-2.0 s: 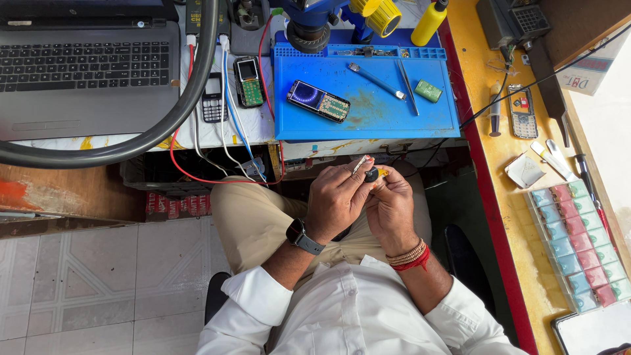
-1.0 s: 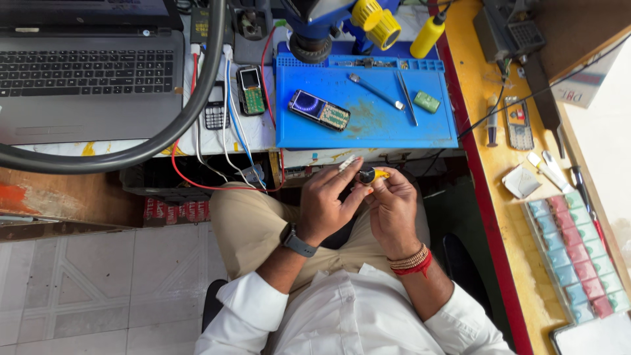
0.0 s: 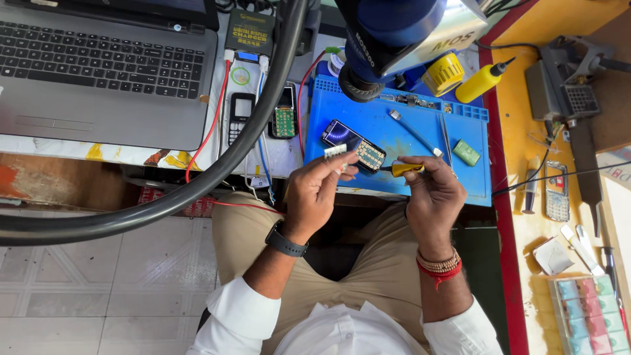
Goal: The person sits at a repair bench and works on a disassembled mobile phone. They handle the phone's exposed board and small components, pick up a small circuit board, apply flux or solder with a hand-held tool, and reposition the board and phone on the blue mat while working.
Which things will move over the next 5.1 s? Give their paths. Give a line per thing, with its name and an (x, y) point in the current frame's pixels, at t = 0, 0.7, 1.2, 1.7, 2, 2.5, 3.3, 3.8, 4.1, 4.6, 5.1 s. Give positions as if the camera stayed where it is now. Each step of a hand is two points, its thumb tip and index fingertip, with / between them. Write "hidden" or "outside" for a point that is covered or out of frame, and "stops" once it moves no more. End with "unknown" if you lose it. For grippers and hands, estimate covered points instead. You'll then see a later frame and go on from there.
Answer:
white keypad dome sheet: (335, 153) (345, 162) (336, 160) stops
yellow glue tube with black nozzle: (405, 170) (410, 174) (393, 159) (377, 151) (377, 151) (376, 152) (373, 153) stops
left hand: (338, 164)/(352, 151) (348, 169)/(343, 140) (338, 164)/(343, 157) (336, 161)/(339, 152) stops
right hand: (407, 168)/(409, 160) (410, 172)/(418, 165) (398, 159)/(395, 151) (380, 149)/(377, 142) (381, 147)/(376, 143) (382, 146)/(376, 145) (380, 146)/(374, 146) (378, 147)/(371, 148) (376, 147)/(370, 148) (381, 149)/(372, 150) (382, 150)/(373, 150)

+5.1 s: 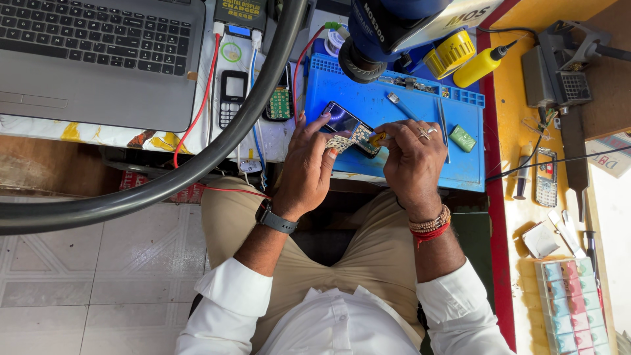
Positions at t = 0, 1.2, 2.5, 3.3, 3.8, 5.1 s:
yellow glue tube with black nozzle: (379, 139) (386, 143) (392, 148) (380, 149) (373, 144) (374, 146)
right hand: (388, 133)/(380, 133) (397, 137)/(388, 138) (403, 144)/(394, 142) (384, 146)/(381, 142) (378, 141)/(374, 136) (381, 142)/(376, 138)

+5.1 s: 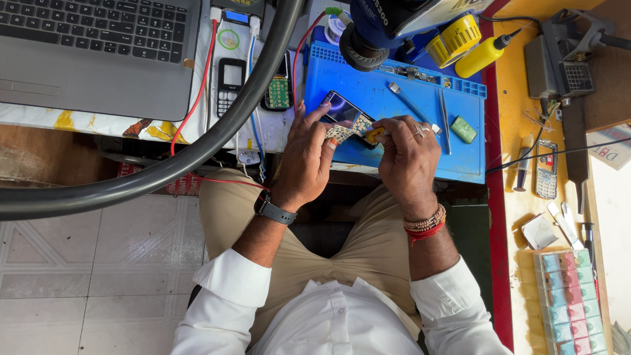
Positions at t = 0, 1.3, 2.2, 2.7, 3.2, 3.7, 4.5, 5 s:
white keypad dome sheet: (339, 133) (339, 133) (339, 133) (339, 133) (339, 134) (339, 133) (349, 119) (347, 118)
yellow glue tube with black nozzle: (377, 134) (383, 139) (386, 141) (387, 142) (389, 144) (396, 143) (410, 104) (392, 102)
left hand: (335, 137)/(341, 122) (335, 137)/(344, 123) (336, 138)/(344, 122) (336, 137)/(344, 123) (335, 138)/(343, 122) (334, 138)/(343, 123) (347, 118)/(354, 108) (345, 117)/(351, 107)
right hand: (384, 130)/(379, 126) (393, 135)/(385, 132) (395, 136)/(388, 133) (394, 137)/(389, 135) (398, 140)/(390, 137) (405, 139)/(399, 136) (414, 104)/(413, 93) (401, 98)/(396, 92)

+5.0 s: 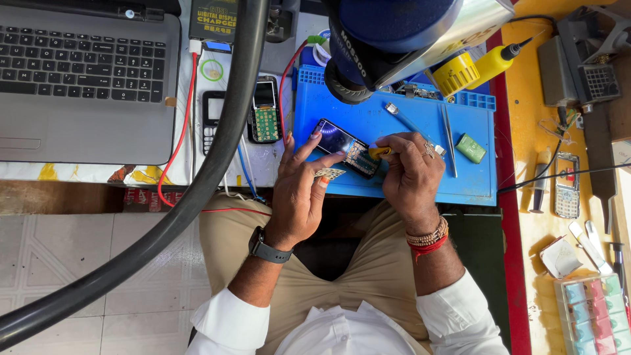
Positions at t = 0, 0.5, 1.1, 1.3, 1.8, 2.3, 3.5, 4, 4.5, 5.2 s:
yellow glue tube with black nozzle: (380, 152) (373, 152) (380, 157) (378, 157) (383, 161) (386, 165) (410, 146) (390, 146) stops
right hand: (390, 145)/(383, 142) (385, 145)/(376, 141) (392, 150)/(383, 147) (391, 151)/(382, 148) (398, 157)/(387, 151) (402, 161)/(391, 157) (411, 147)/(414, 137) (395, 144)/(396, 137) stops

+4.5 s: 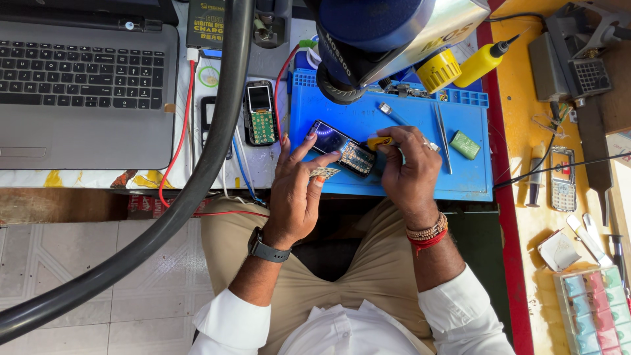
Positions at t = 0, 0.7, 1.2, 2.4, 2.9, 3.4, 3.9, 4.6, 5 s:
white keypad dome sheet: (324, 173) (324, 172) (324, 172) (326, 173) (326, 173) (326, 173) (327, 174) (310, 187) (330, 196)
yellow glue tube with black nozzle: (380, 143) (382, 145) (386, 148) (392, 151) (394, 152) (398, 155) (400, 157) (506, 178) (518, 186)
left hand: (321, 172)/(328, 160) (321, 172)/(329, 160) (321, 172)/(330, 158) (323, 173)/(330, 160) (324, 173)/(331, 160) (324, 174)/(331, 160) (324, 174)/(333, 161) (313, 192)/(311, 184) (331, 208)/(326, 192)
right hand: (384, 140)/(384, 135) (388, 143)/(387, 135) (392, 145)/(393, 139) (397, 147)/(397, 143) (398, 149)/(398, 142) (403, 151)/(403, 145) (405, 154)/(405, 147) (509, 180)/(519, 172) (518, 186)/(532, 182)

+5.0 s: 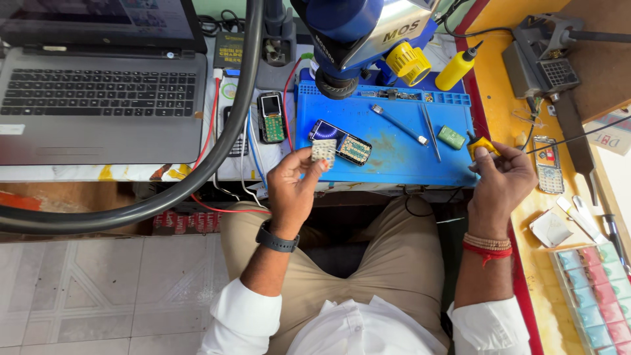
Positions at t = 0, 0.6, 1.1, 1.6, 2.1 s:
white keypad dome sheet: (323, 152) (335, 155) (350, 163) (361, 173) (372, 178)
yellow glue tube with black nozzle: (482, 148) (471, 118) (395, 165) (387, 176) (400, 177)
left hand: (324, 161)/(320, 150) (334, 164)/(335, 156) (348, 172)/(352, 162) (359, 177)/(363, 166) (370, 184)/(378, 171)
right hand: (481, 147)/(493, 144) (464, 116)/(477, 105) (392, 167)/(402, 157) (386, 176)/(395, 170) (401, 177)/(409, 171)

